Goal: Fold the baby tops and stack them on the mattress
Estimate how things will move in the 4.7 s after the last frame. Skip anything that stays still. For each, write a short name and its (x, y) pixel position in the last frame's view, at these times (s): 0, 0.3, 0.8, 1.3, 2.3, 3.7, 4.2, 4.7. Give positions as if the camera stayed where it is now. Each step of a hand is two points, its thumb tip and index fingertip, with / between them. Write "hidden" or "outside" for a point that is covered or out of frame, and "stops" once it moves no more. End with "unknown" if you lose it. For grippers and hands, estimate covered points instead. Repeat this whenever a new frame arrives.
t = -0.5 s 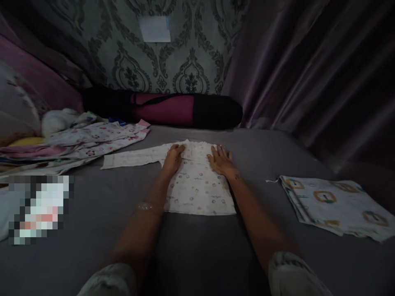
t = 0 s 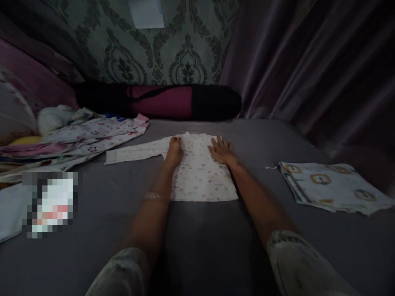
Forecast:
white patterned long-sleeve baby top: (200, 165) (201, 165) (197, 169) (197, 167) (199, 168) (193, 168) stops
left hand: (181, 148)/(184, 139) (183, 145)/(186, 136) (189, 148)/(189, 142) (190, 144)/(190, 138) (190, 145)/(185, 139) (152, 141)/(148, 138) (124, 146)/(119, 144) (118, 155)/(108, 152)
right hand: (210, 146)/(212, 139) (206, 145)/(209, 137) (191, 148)/(190, 141) (195, 144)/(195, 137) (204, 143)/(207, 135) (209, 140)/(214, 134) (174, 144)/(177, 138) (175, 145)/(177, 138)

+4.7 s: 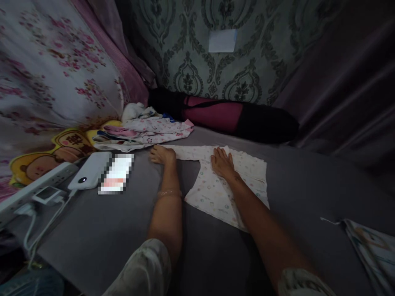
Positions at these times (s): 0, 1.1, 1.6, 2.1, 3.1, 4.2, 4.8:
white patterned long-sleeve baby top: (222, 184) (223, 183) (223, 185) (231, 188) (226, 184) stops
left hand: (165, 151)/(158, 146) (165, 130)/(164, 132) (195, 123)/(192, 129) (229, 141)/(228, 145) (208, 159)/(212, 150) (227, 159)/(228, 152) (229, 162)/(225, 154)
right hand: (213, 157)/(215, 150) (201, 156)/(205, 152) (215, 147)/(213, 147) (247, 159)/(241, 159) (250, 157)/(251, 156) (236, 163)/(235, 155) (231, 167)/(230, 158)

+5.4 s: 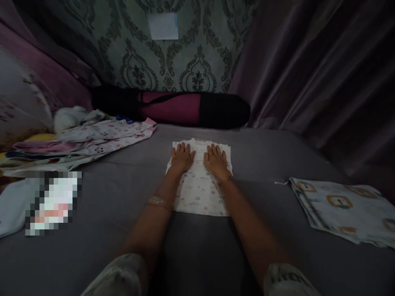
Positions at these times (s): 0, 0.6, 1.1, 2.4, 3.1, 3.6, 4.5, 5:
right hand: (206, 154)/(208, 147) (216, 152)/(223, 147) (207, 150)/(213, 143) (189, 146)/(189, 139) (210, 155)/(211, 147) (210, 176)/(210, 163) (234, 219)/(227, 197) (242, 219)/(230, 216)

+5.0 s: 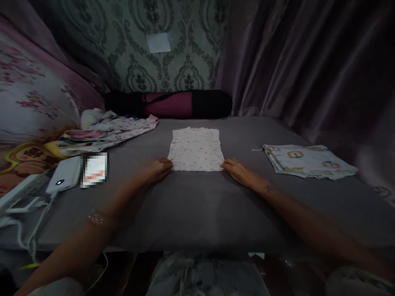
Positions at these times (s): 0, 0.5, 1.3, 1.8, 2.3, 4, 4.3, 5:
white patterned long-sleeve baby top: (196, 150) (196, 149) (196, 149) (196, 140) (197, 137) stops
right hand: (227, 170)/(219, 171) (222, 170)/(219, 169) (224, 166)/(220, 166) (222, 137)/(222, 139) (218, 127)/(217, 128) (220, 142)/(221, 140) (219, 140)/(221, 138) (194, 134)/(193, 128)

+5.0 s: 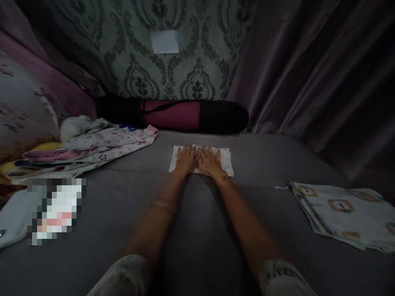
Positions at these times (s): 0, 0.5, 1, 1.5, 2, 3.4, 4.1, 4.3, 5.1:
left hand: (196, 155)/(196, 148) (196, 156)/(196, 150) (190, 154)/(185, 148) (185, 154)/(180, 149) (188, 153)/(182, 147) (201, 157)/(197, 150) (196, 156)/(195, 149) (196, 157)/(194, 151) (169, 147)/(172, 146)
right hand: (199, 157)/(198, 149) (199, 158)/(199, 150) (210, 156)/(214, 149) (216, 157)/(220, 150) (217, 155)/(223, 149) (205, 156)/(208, 149) (200, 156)/(202, 149) (198, 158)/(200, 151) (189, 155)/(194, 148)

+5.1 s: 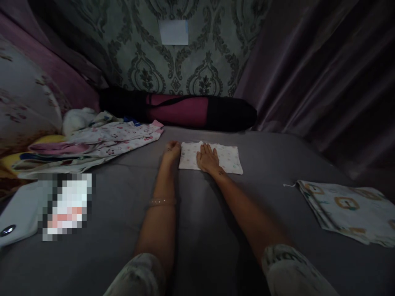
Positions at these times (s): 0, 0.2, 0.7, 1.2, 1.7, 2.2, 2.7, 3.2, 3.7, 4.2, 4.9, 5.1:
left hand: (178, 144)/(180, 142) (177, 144)/(180, 143) (177, 143)/(178, 143) (176, 143)/(179, 143) (174, 143)/(177, 143) (169, 140)/(172, 142) unknown
right hand: (198, 152)/(202, 145) (198, 153)/(202, 146) (190, 151)/(194, 145) (186, 150)/(189, 143) unknown

